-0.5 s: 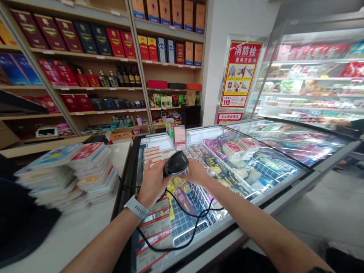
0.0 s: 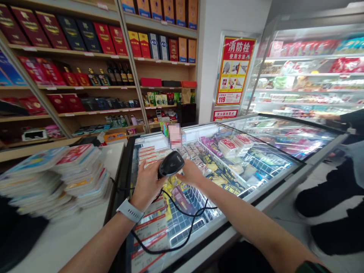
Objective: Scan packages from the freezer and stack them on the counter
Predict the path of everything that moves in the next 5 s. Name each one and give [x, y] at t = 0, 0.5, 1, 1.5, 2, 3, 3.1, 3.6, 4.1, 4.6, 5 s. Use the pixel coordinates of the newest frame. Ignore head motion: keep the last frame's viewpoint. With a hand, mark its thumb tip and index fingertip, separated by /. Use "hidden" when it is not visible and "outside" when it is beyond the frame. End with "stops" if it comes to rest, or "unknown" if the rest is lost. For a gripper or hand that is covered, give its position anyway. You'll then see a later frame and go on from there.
flat clear package with yellow label: hidden [189, 162] [191, 161] [195, 158] [202, 157] [198, 154] [198, 153] [201, 150] [205, 147] [207, 145] [207, 144]
right hand: [176, 174]/[178, 167] [193, 164]/[192, 162] [195, 165]/[193, 160] [199, 159]/[198, 157] [204, 156]/[204, 152] [202, 160]/[202, 159] [203, 158]/[202, 158] [205, 156]/[204, 152] [210, 151]/[209, 149] [212, 149]/[212, 146] [212, 148]/[212, 146]

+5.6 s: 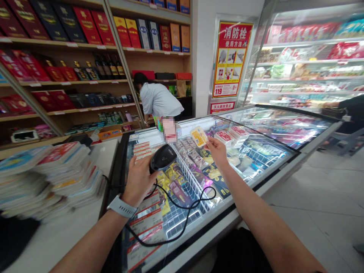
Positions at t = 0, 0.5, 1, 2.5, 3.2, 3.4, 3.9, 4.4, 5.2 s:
flat clear package with yellow label: [200, 136] [200, 137] [199, 137] [199, 137] [198, 137] [198, 137] [199, 135] [199, 136] [223, 129]
left hand: [158, 166]/[158, 153] [157, 166]/[157, 157] [158, 167]/[157, 161] [157, 168]/[158, 159] [158, 168]/[158, 162] [158, 169]/[157, 164] [158, 168]/[158, 161] stops
right hand: [206, 141]/[206, 139] [206, 142]/[206, 139] [206, 141]/[206, 138] [206, 141]/[206, 139] [206, 142]/[205, 139] [206, 142]/[205, 139] [206, 141]/[206, 138] [206, 141]/[206, 138] [230, 135]/[229, 130]

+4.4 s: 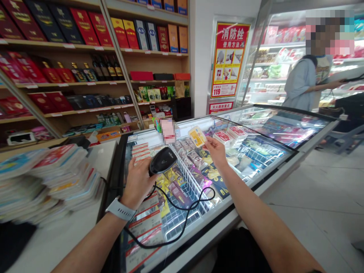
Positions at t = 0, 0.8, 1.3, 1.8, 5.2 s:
black corded barcode scanner: [162, 162] [163, 161] [162, 162] [162, 161] [167, 156]
flat clear package with yellow label: [197, 136] [222, 129] [223, 135] stops
flat clear package with blue label: [16, 163] [16, 163] [16, 163] [16, 163] [105, 137]
right hand: [204, 141]/[204, 138] [228, 135]/[227, 131] [229, 140]/[226, 137] [227, 141]/[224, 138] [112, 144]/[100, 134]

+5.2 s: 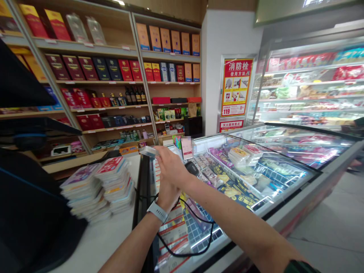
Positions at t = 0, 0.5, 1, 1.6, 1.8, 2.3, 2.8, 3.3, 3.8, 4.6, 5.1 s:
flat clear package with blue label: [150, 152] [189, 144] [210, 150] [216, 152] [213, 152] [210, 152] [206, 154] stops
right hand: [157, 157]/[150, 149] [192, 150]/[192, 142] [212, 153]/[213, 149] [215, 158]/[219, 154] [214, 159]/[216, 156] [214, 158]/[214, 153] [213, 159]/[212, 156] stops

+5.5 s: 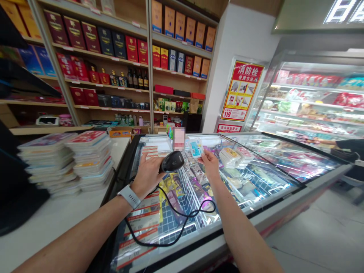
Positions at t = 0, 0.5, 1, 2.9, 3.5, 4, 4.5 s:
flat clear package with blue label: [196, 149] [214, 145] [228, 151] stops
flat clear package with red label: [86, 137] [86, 137] [86, 137] [86, 137] [86, 145] [102, 148] [139, 139]
right hand: [202, 154]/[202, 151] [219, 150]/[219, 146] [234, 155]/[233, 152] [76, 151]/[88, 128] [90, 151]/[84, 146] [107, 152]/[99, 146] [147, 143]/[138, 137]

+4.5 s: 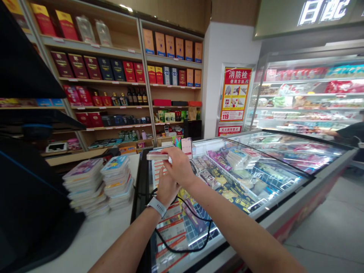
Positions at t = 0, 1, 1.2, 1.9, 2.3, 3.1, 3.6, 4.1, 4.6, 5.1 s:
flat clear package with red label: [158, 155] [211, 150] [212, 152] [210, 153] [208, 154] stops
right hand: [166, 159]/[159, 155] [210, 156]/[212, 154] [211, 158]/[214, 157] stops

